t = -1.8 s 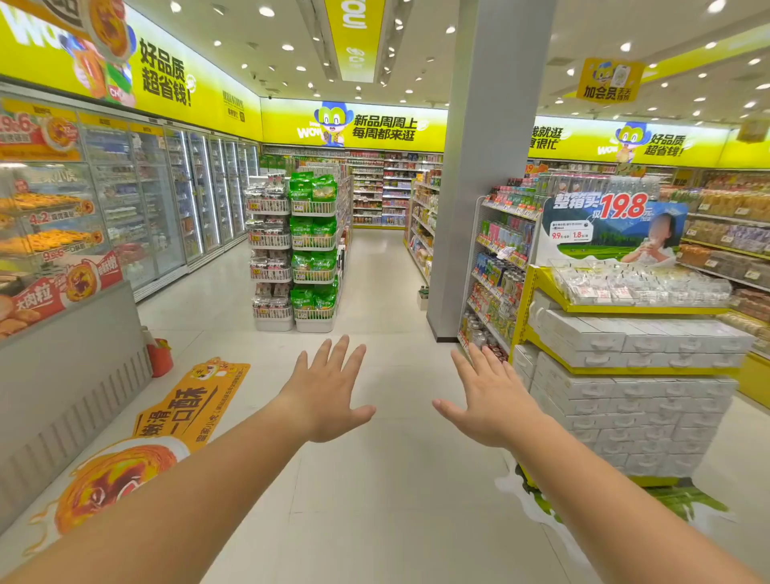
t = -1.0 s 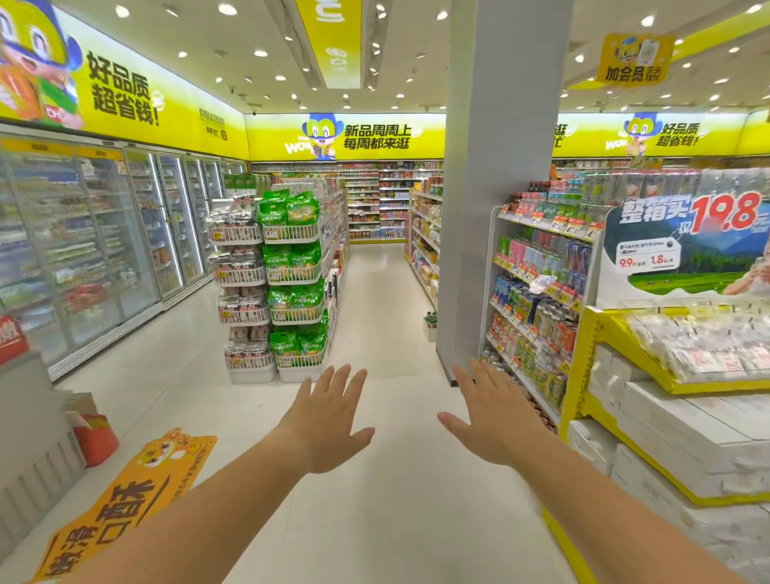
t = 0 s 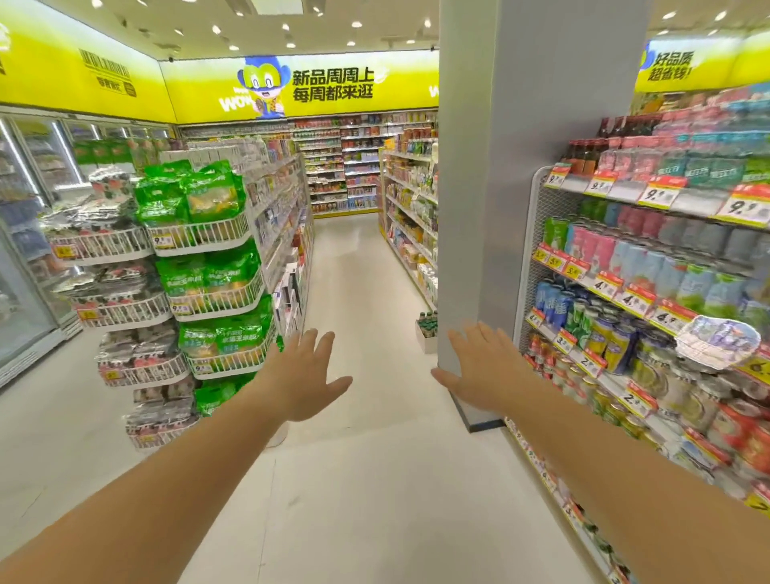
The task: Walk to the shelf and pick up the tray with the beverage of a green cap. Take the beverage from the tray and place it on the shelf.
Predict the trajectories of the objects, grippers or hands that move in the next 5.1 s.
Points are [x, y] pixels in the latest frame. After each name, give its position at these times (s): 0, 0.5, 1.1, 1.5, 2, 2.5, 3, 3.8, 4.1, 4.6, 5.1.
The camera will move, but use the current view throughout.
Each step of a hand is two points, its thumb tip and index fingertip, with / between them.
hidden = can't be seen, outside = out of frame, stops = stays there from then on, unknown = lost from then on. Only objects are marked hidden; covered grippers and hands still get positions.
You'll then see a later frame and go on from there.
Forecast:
green-capped Starbucks coffee bottle: hidden hidden hidden hidden [420, 309] [420, 309] [420, 309] [421, 317] [423, 302] [432, 256] [462, 235]
green-capped Starbucks coffee bottle: hidden hidden hidden hidden [427, 329] [427, 329] [427, 329] [427, 326] [428, 309] [438, 261] [469, 240]
left hand: [349, 374]/[330, 327] [373, 259]/[360, 241] [379, 223]/[373, 213] [385, 213]/[382, 205] [402, 213]/[406, 205] [418, 237]/[429, 230] [419, 287]/[430, 282] [419, 321]/[423, 317] [423, 305]/[428, 303] [435, 260]/[437, 258] [466, 235]/[468, 236]
right hand: [435, 364]/[451, 324] [416, 254]/[425, 236] [405, 220]/[413, 210] [408, 214]/[417, 208] [418, 219]/[429, 215] [428, 245]/[440, 244] [426, 296]/[437, 298] [424, 330]/[429, 328] [428, 312]/[434, 311] [440, 263]/[443, 261] [471, 237]/[473, 237]

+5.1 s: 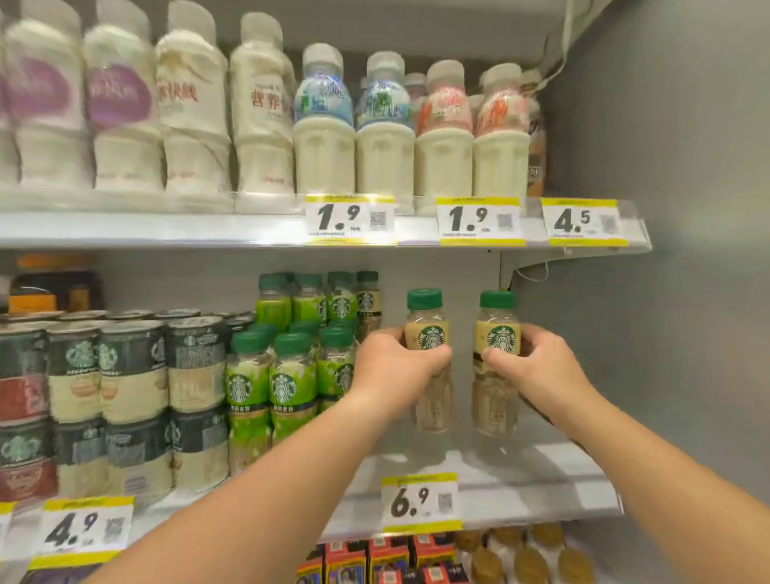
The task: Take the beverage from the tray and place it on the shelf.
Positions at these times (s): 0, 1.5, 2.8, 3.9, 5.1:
green-capped Starbucks coffee bottle: [428, 359] [399, 311] stops
green-capped Starbucks coffee bottle: [496, 362] [427, 314] [422, 304] stops
left hand: [448, 347]/[436, 350] [407, 338]/[383, 322] [456, 435]/[438, 381] outside outside
right hand: [482, 348]/[487, 340] [423, 340]/[430, 329] [479, 421]/[486, 365] outside outside

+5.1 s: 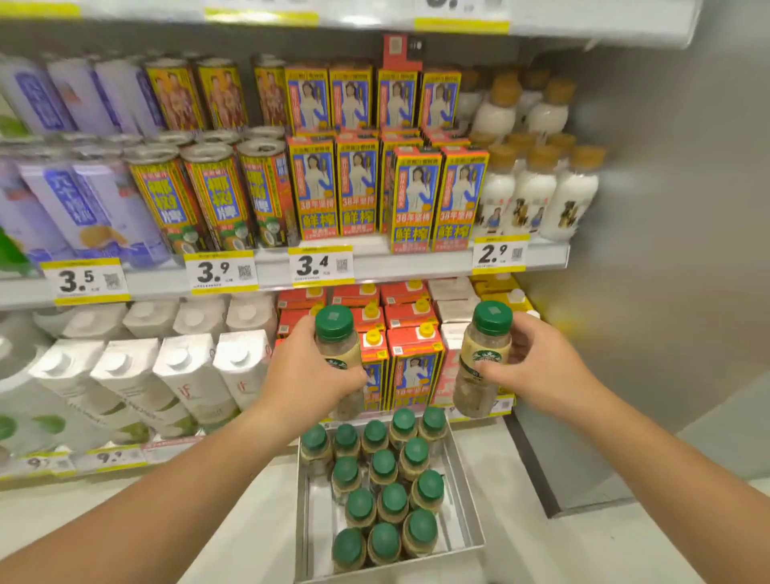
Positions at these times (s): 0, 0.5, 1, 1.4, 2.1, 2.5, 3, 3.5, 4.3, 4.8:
green-capped Starbucks coffee bottle: [339, 361] outside outside outside outside outside outside outside stops
green-capped Starbucks coffee bottle: [482, 359] outside outside outside outside outside outside outside stops
left hand: [363, 371]/[347, 339] outside outside outside outside outside outside outside outside [376, 336]/[342, 267]
right hand: [476, 368]/[479, 332] outside outside outside outside outside outside outside outside [506, 298]/[522, 229]

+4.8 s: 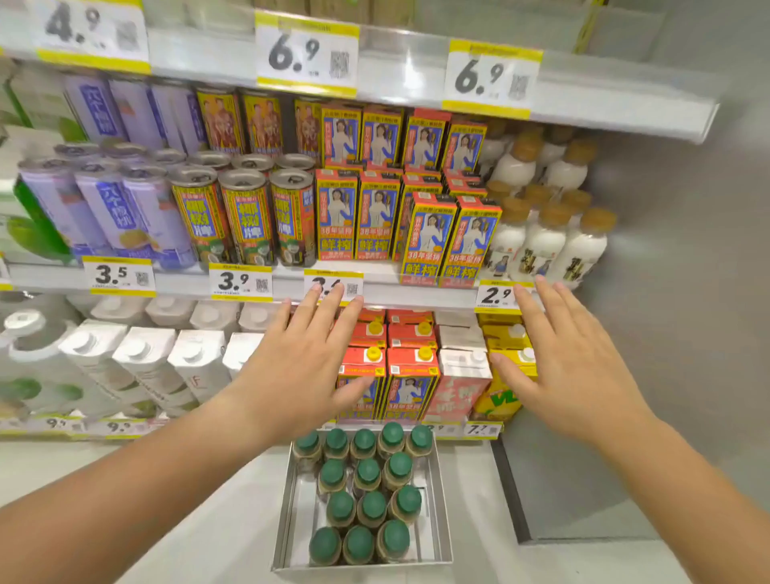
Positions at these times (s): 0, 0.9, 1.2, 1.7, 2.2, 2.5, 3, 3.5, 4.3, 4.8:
green-capped Starbucks coffee bottle: [308, 450] [308, 450] [306, 451] [323, 418] [441, 23] outside outside outside outside outside
green-capped Starbucks coffee bottle: [405, 506] [403, 510] [402, 508] [425, 454] [620, 86] outside outside outside outside outside
left hand: [371, 376]/[350, 303] [318, 473]/[302, 445] [318, 467]/[306, 444] [341, 425]/[327, 394] [457, 98]/[428, 94] outside outside outside outside outside
right hand: [496, 355]/[521, 290] [403, 532]/[403, 506] [397, 530]/[400, 499] [422, 466]/[429, 427] [593, 134]/[592, 89] outside outside outside outside outside

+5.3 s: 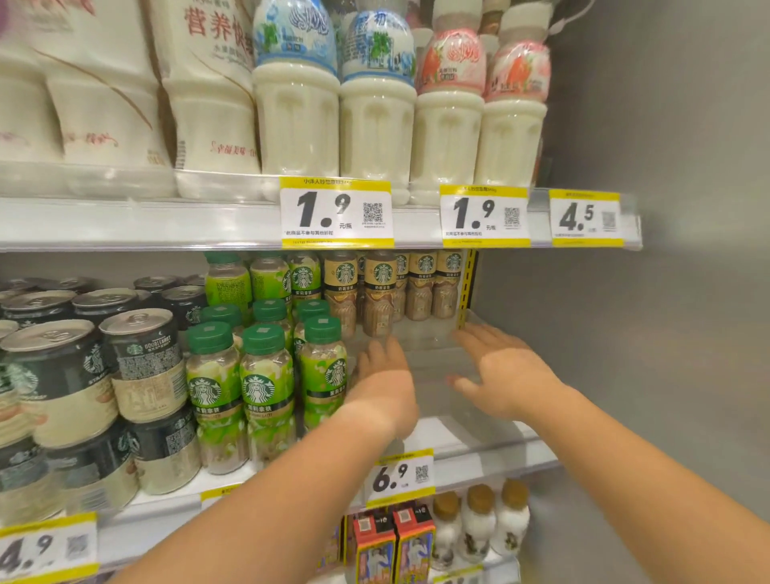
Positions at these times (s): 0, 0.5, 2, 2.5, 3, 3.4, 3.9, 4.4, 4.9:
green-capped Starbucks coffee bottle: hidden hidden outside outside outside outside [460, 327] [430, 295] [426, 294]
green-capped Starbucks coffee bottle: hidden hidden outside outside outside [565, 507] [506, 329] [473, 293] [452, 292]
left hand: [396, 401]/[389, 341] [418, 572]/[399, 471] outside outside outside [303, 527]/[311, 464] [460, 292]/[443, 298] [434, 270]/[420, 269] [427, 300]/[408, 269]
right hand: [449, 375]/[456, 326] [508, 539]/[518, 455] outside outside outside [552, 469]/[550, 426] [494, 311]/[485, 286] [455, 279]/[466, 266] [438, 330]/[447, 323]

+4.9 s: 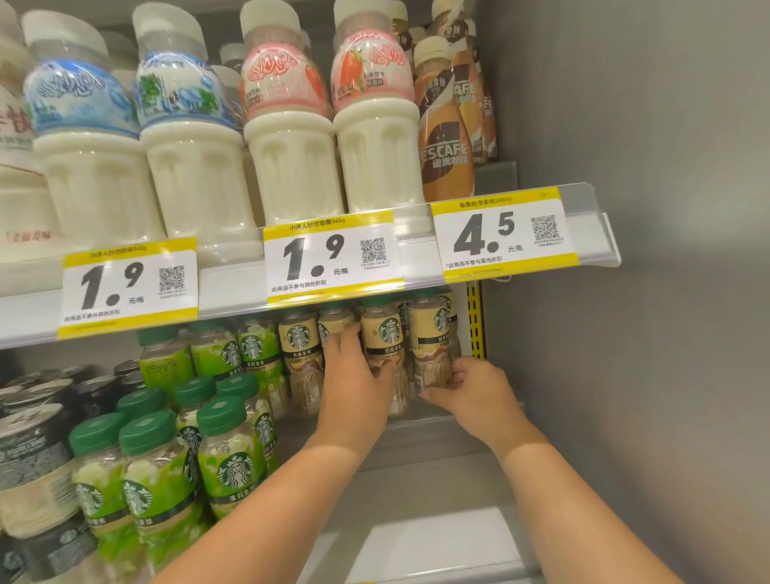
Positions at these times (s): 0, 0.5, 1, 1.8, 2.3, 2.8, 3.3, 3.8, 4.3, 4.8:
green-capped Starbucks coffee bottle: [338, 329] [338, 329] [338, 329] [341, 343] [340, 346] [340, 346] hidden hidden hidden hidden
left hand: [392, 359]/[367, 324] [386, 382]/[365, 364] [385, 377]/[368, 365] [354, 392]/[361, 388] [350, 437]/[350, 415] outside outside outside outside outside
right hand: [421, 395]/[434, 384] [418, 381]/[433, 370] [414, 376]/[435, 358] [422, 385]/[435, 367] [438, 408]/[455, 376] outside/[492, 532] outside outside outside outside

